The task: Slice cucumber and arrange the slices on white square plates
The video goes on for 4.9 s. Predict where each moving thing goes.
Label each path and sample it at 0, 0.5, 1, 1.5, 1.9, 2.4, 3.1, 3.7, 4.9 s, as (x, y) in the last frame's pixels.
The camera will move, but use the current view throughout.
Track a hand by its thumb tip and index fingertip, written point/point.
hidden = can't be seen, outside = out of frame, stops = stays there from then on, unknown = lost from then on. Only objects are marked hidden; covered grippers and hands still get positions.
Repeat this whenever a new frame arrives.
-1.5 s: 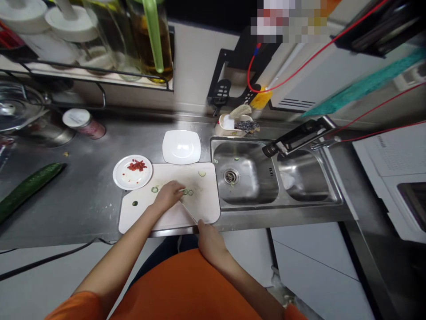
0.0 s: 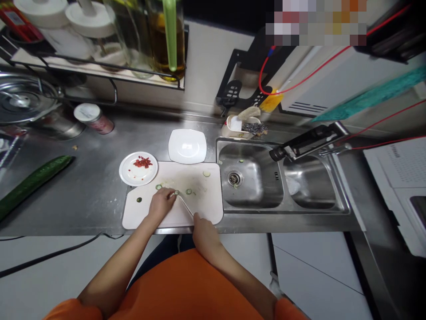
cleaver with black handle: (187, 205) (186, 206) (186, 207) (190, 211) (190, 211) (190, 211) (191, 214) (190, 211) (185, 206)
thin cucumber slice: (189, 191) (189, 191) (189, 191) (189, 191) (189, 191) (189, 191) (194, 193) (182, 195) (176, 194)
left hand: (175, 194)/(176, 192) (175, 194)/(176, 192) (175, 194)/(176, 192) (175, 193)/(175, 195) (158, 187)/(157, 189) (182, 189)/(183, 185) (188, 191)/(189, 192) (175, 192)/(176, 195) (175, 194)/(176, 192)
right hand: (201, 225)/(195, 220) (201, 226)/(194, 220) (199, 224)/(192, 221) (207, 233)/(199, 228) (207, 232)/(199, 227) (206, 232)/(199, 228) (206, 232)/(199, 228) (207, 231)/(200, 227) (198, 226)/(192, 221)

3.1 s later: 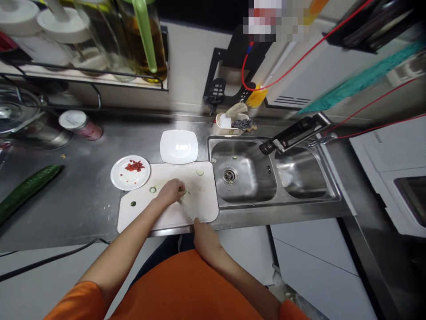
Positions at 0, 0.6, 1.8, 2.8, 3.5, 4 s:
cleaver with black handle: (186, 213) (185, 211) (176, 206) (181, 212) (182, 212) (205, 185)
thin cucumber slice: (184, 191) (172, 194) (172, 194) (169, 194) hidden hidden
left hand: (182, 191)/(184, 192) (169, 193)/(170, 195) (169, 195)/(170, 193) (166, 195)/(167, 196) (155, 194)/(155, 190) (164, 201)/(167, 197)
right hand: (202, 230)/(196, 226) (203, 229)/(196, 225) (194, 224)/(188, 220) (200, 231)/(193, 225) (197, 227)/(193, 221) (208, 205)/(208, 191)

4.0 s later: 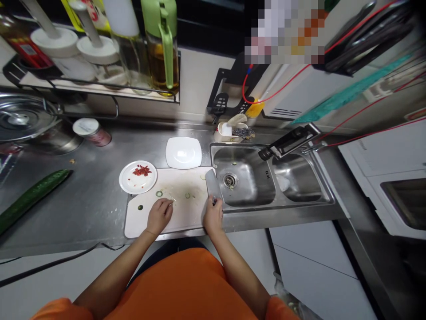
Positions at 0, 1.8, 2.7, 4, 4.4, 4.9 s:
white square plate: (184, 153) (185, 152) (185, 188) stops
thin cucumber slice: hidden hidden hidden (160, 194) (160, 193) (174, 191)
left hand: (170, 205)/(173, 201) (174, 161)/(166, 160) (171, 201)/(166, 199) (156, 195)/(159, 194) (156, 196)/(159, 195) (172, 191)/(171, 192)
right hand: (212, 209)/(212, 195) (206, 164)/(204, 164) (208, 200)/(203, 197) (202, 202)/(200, 193) (200, 202)/(198, 194) (183, 191)/(180, 189)

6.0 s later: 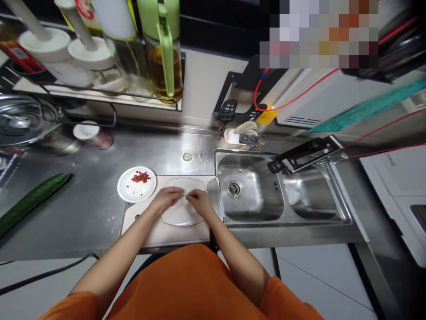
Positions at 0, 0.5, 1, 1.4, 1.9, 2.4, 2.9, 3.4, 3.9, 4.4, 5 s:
thin cucumber slice: (185, 195) (186, 185) stops
thin cucumber slice: hidden hidden hidden hidden hidden hidden (157, 203) (158, 204) (157, 203) (174, 198) (180, 195)
left hand: (183, 194)/(183, 191) (182, 182)/(185, 180) (181, 181)/(183, 179) (182, 181)/(184, 180) (182, 181)/(184, 180) (173, 179)/(175, 178) (153, 206)/(155, 202) (154, 206)/(156, 202) (155, 207)/(155, 206) (173, 200)/(172, 198) (178, 196)/(179, 194)
right hand: (188, 196)/(187, 198) (189, 185)/(186, 188) (188, 183)/(188, 186) (188, 190)/(186, 186) (189, 192)/(186, 184) (191, 192)/(189, 185) (190, 206)/(187, 204) (189, 208)/(187, 209) (186, 208)/(182, 208) (176, 197)/(176, 198) (183, 194)/(182, 195)

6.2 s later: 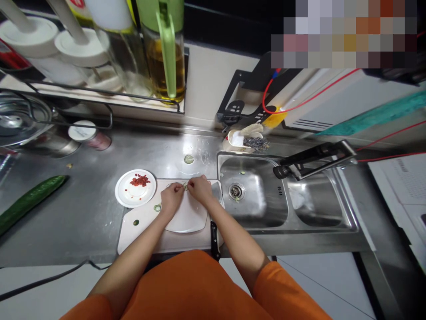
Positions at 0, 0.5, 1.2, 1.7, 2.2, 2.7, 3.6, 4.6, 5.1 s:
left hand: (182, 187)/(183, 187) (182, 187)/(183, 186) (182, 187)/(183, 189) (183, 187)/(183, 189) (182, 187)/(183, 189) (182, 188)/(183, 189) (149, 212)/(151, 208) (153, 211)/(157, 207) (162, 212)/(162, 207)
right hand: (191, 184)/(189, 186) (190, 184)/(189, 186) (190, 184)/(189, 186) (191, 185)/(189, 187) (188, 185)/(187, 188) (188, 184)/(187, 188) (192, 210)/(190, 213) (188, 218)/(186, 220) (179, 214)/(176, 215)

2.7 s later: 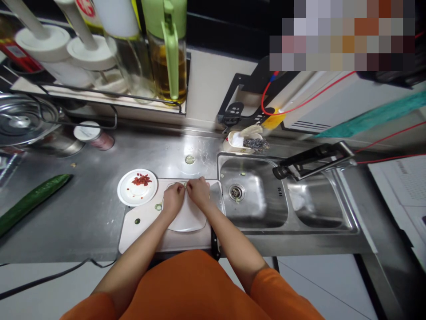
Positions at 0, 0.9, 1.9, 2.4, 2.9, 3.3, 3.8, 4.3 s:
thin cucumber slice: hidden (158, 207) (159, 207) (164, 209) (179, 209) (191, 211) (201, 207) (203, 204)
left hand: (183, 187)/(184, 189) (150, 211)/(152, 207) (154, 210)/(158, 206) (163, 210)/(163, 206) (178, 206)/(179, 209) (189, 210)/(191, 208) (199, 206)/(198, 205) (199, 204)/(201, 205)
right hand: (189, 184)/(188, 187) (193, 210)/(190, 212) (189, 217)/(186, 219) (179, 213)/(177, 214) (183, 209)/(182, 210) (194, 210)/(192, 211) (204, 204)/(203, 206) (207, 201)/(205, 201)

